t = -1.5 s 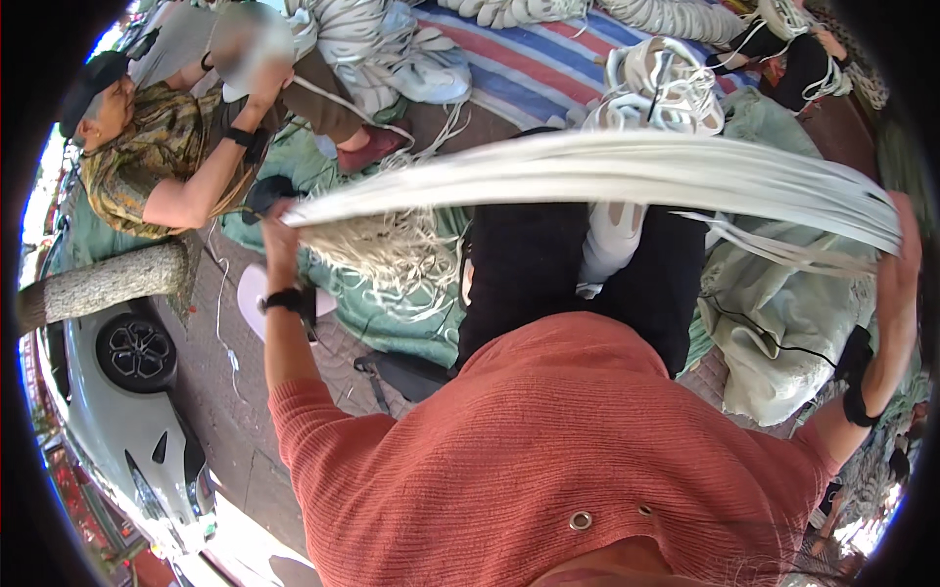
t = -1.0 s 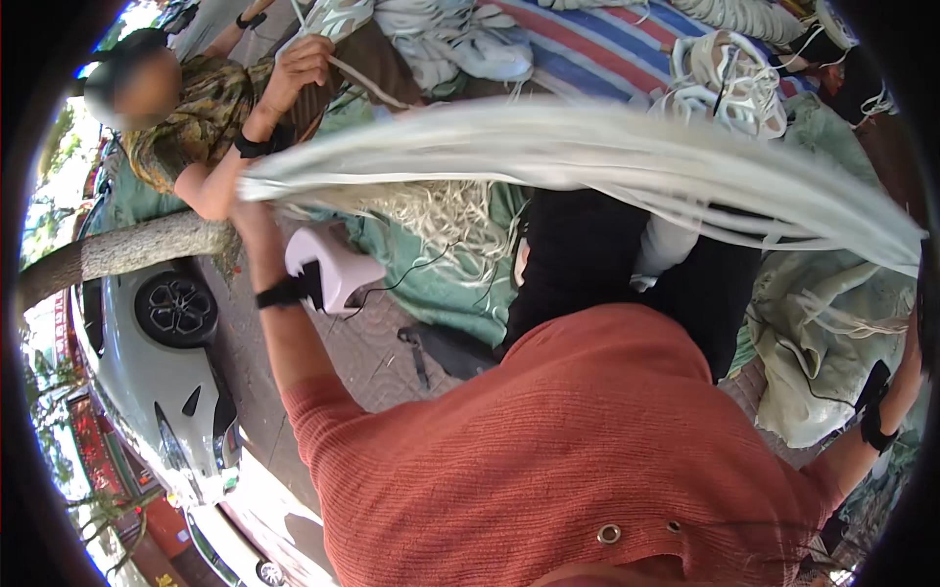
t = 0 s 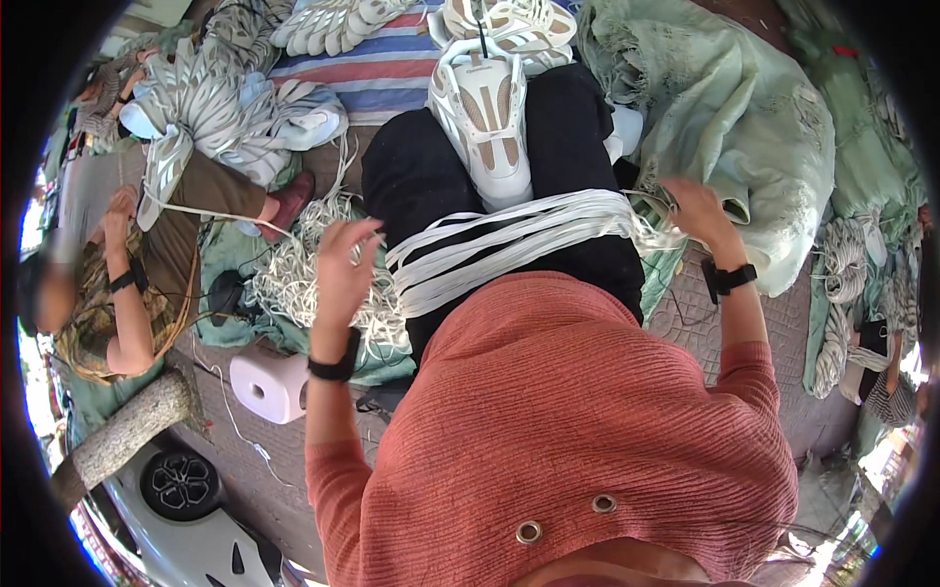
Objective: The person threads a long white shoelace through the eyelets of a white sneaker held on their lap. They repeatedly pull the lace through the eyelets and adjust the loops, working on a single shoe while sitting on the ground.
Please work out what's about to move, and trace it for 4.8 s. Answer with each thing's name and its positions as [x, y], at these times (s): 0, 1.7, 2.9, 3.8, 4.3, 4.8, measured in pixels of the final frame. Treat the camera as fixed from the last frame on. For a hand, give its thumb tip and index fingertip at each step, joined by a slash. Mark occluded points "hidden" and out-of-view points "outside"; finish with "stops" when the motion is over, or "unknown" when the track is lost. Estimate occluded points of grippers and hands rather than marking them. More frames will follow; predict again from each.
long white shoelace: hidden [511, 101] [491, 141] [483, 142] stops
left hand: [381, 252]/[375, 236] [479, 106]/[469, 107] [473, 138]/[455, 143] [385, 245]/[400, 248] [373, 244]/[384, 244] [355, 192]/[348, 195]
right hand: [668, 212]/[662, 184] [634, 18]/[618, 5] [514, 126]/[518, 130] [508, 131]/[510, 131] [509, 127]/[506, 128] [507, 133]/[503, 128]

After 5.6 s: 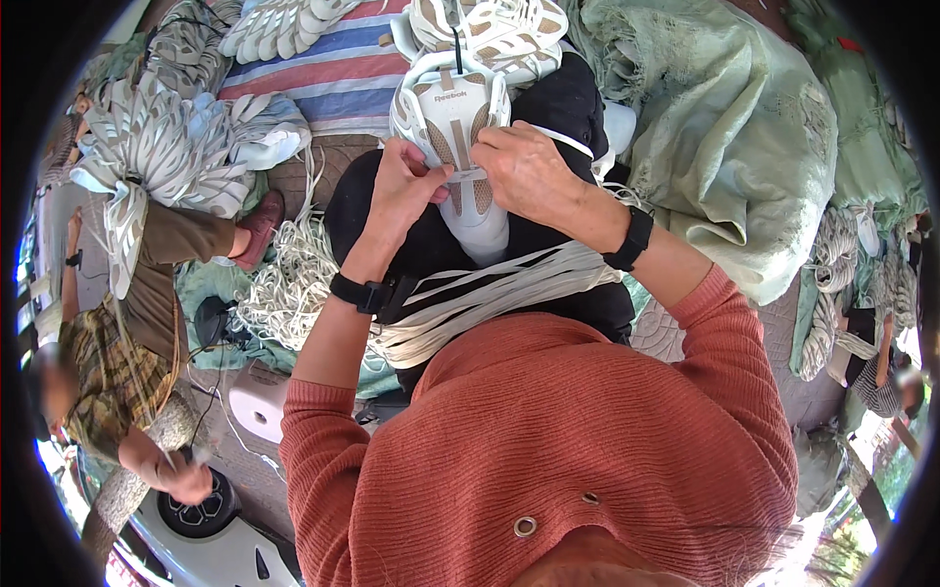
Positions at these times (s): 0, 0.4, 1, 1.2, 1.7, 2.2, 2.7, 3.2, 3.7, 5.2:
long white shoelace: [464, 175] [473, 172] [473, 173] [470, 172] [470, 172] [472, 169] [521, 237] [535, 207] [487, 163] [457, 158]
left hand: [449, 166]/[421, 158] [454, 166]/[426, 156] [453, 165]/[425, 155] [447, 172]/[429, 152] [455, 169]/[452, 160] [85, 455]/[80, 461] [104, 423]/[100, 409] outside [381, 11]/[385, 14] [411, 74]/[424, 67]
right hand: [494, 173]/[490, 166] [499, 160]/[501, 160] [484, 162]/[485, 157] [497, 162]/[491, 154] [487, 163]/[482, 157] [542, 180]/[530, 149] [842, 143]/[824, 107] [860, 128]/[835, 80] outside [427, 61]/[408, 56]

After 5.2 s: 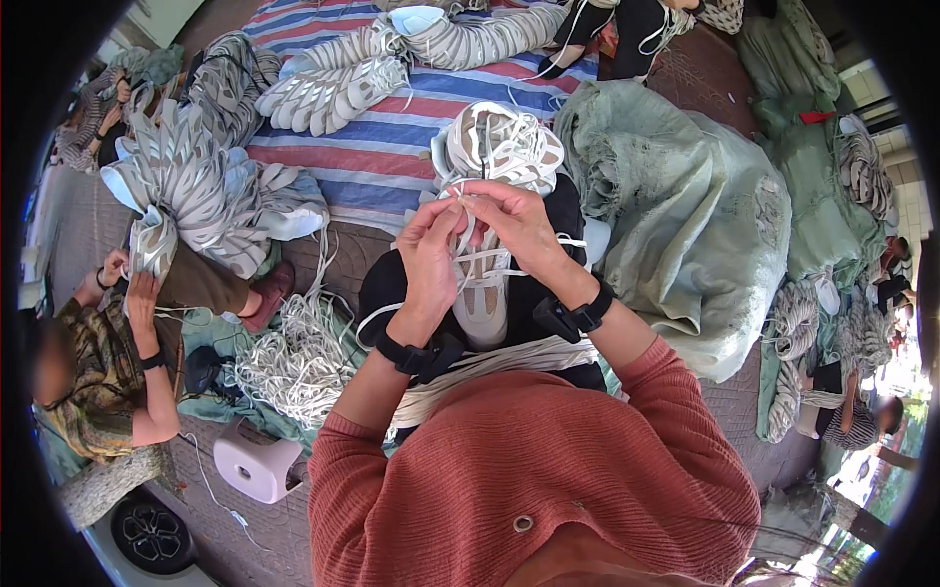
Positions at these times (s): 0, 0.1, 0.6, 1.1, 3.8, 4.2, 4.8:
left hand: [455, 208]/[464, 203] [454, 210]/[462, 204] [455, 196]/[474, 209] [418, 230]/[423, 250] [495, 257]/[490, 254] [377, 252]/[386, 255] [308, 345]/[316, 340]
right hand: [469, 201]/[453, 192] [468, 201]/[455, 194] [469, 181]/[454, 185] [549, 96]/[540, 108] unknown

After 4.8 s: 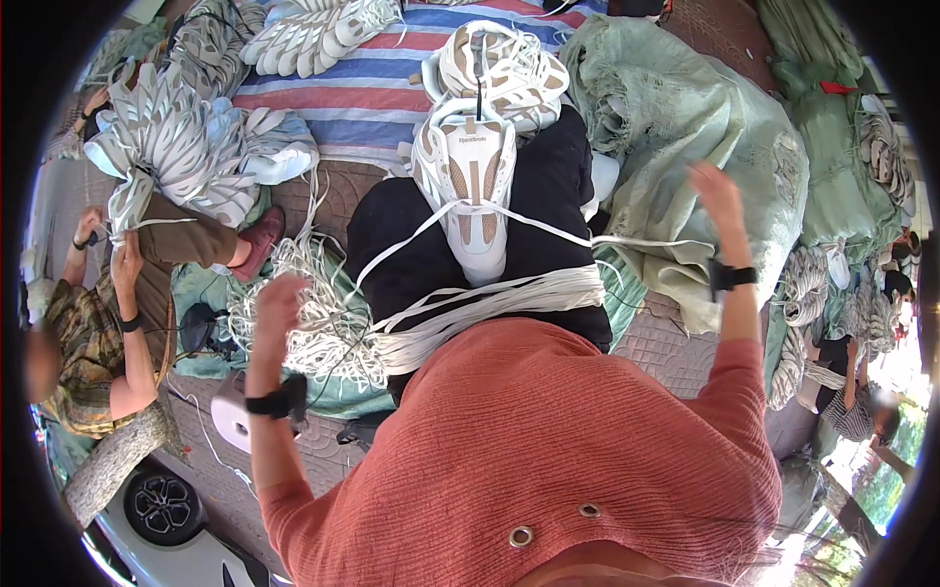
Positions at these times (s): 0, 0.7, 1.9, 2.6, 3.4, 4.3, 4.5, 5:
left hand: [292, 288]/[301, 282] [353, 305]/[345, 301] [446, 211]/[439, 213] [444, 213]/[434, 200] [451, 219]/[439, 208] [469, 224]/[467, 201] [457, 224]/[475, 194] [455, 227]/[451, 211]
right hand: [690, 196]/[695, 182] [491, 269]/[504, 280] [471, 202]/[464, 205] [473, 203]/[466, 199] [462, 205]/[459, 209] [501, 143]/[485, 144] [519, 163]/[500, 163] [525, 190]/[514, 180]

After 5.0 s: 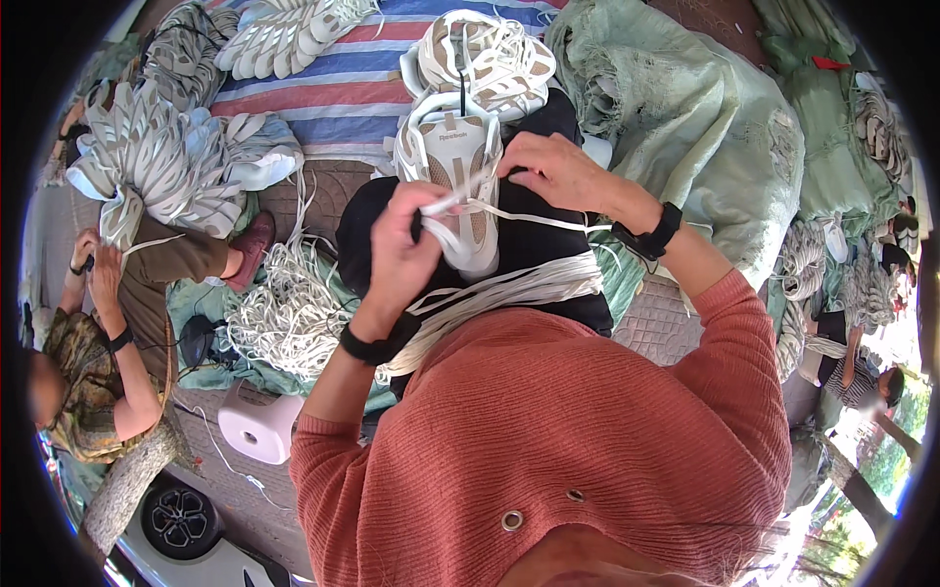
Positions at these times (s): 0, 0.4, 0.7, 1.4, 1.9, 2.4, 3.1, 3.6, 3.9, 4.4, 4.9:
long white shoelace: [470, 205] [457, 206] [451, 208] [459, 206] [463, 206] [468, 205] [482, 202] [469, 203] [463, 203] [491, 203] [504, 202]
left hand: [447, 227]/[443, 213] [289, 256]/[274, 254] [414, 219]/[401, 209] [413, 185]/[412, 173] [441, 234]/[436, 217] [463, 224]/[449, 181] [468, 180]/[457, 175] [230, 245]/[244, 228] [284, 310]/[269, 329] [565, 171]/[615, 132] [517, 172]/[512, 186]
right hand: [517, 183]/[505, 174] [463, 192]/[453, 182] [454, 197]/[457, 196] [438, 184]/[449, 180] outside outside [556, 168]/[545, 183] [541, 168]/[514, 180] [716, 180]/[718, 188] [742, 244]/[737, 240] [623, 181]/[623, 201]

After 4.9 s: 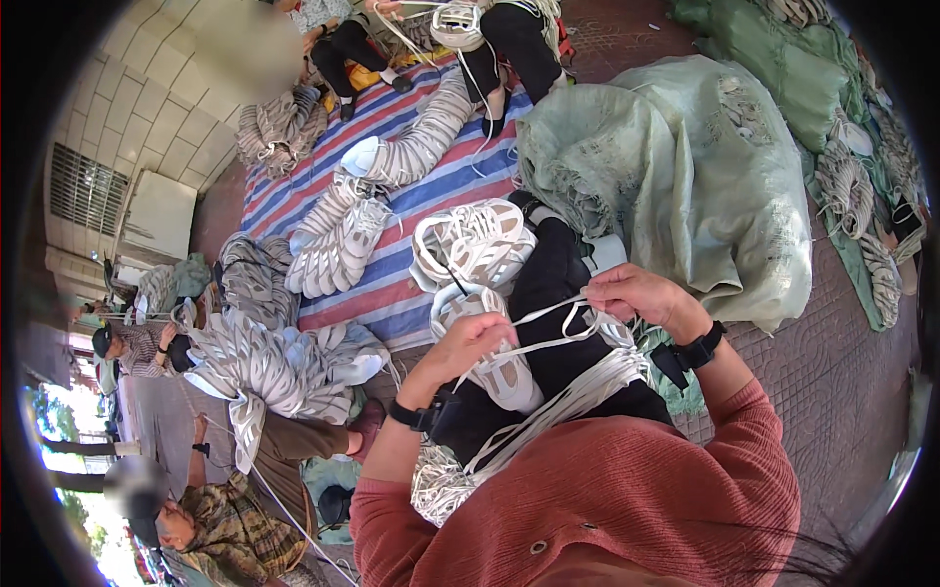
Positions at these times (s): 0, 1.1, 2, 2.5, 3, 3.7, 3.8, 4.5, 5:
left hand: [508, 328]/[512, 337] [505, 317]/[498, 330] [495, 353]/[500, 348] [502, 349]/[511, 348] [502, 352]/[513, 350] [383, 263]/[381, 253] [239, 243]/[231, 240] [457, 350]/[461, 343] [485, 358]/[491, 348]
right hand: [590, 288]/[599, 304] [516, 329]/[513, 327] [520, 360]/[528, 362] [527, 358]/[535, 363] [523, 350]/[491, 327] [526, 344]/[516, 340] [524, 341]/[518, 339] [530, 338]/[514, 345] [522, 366]/[518, 362]

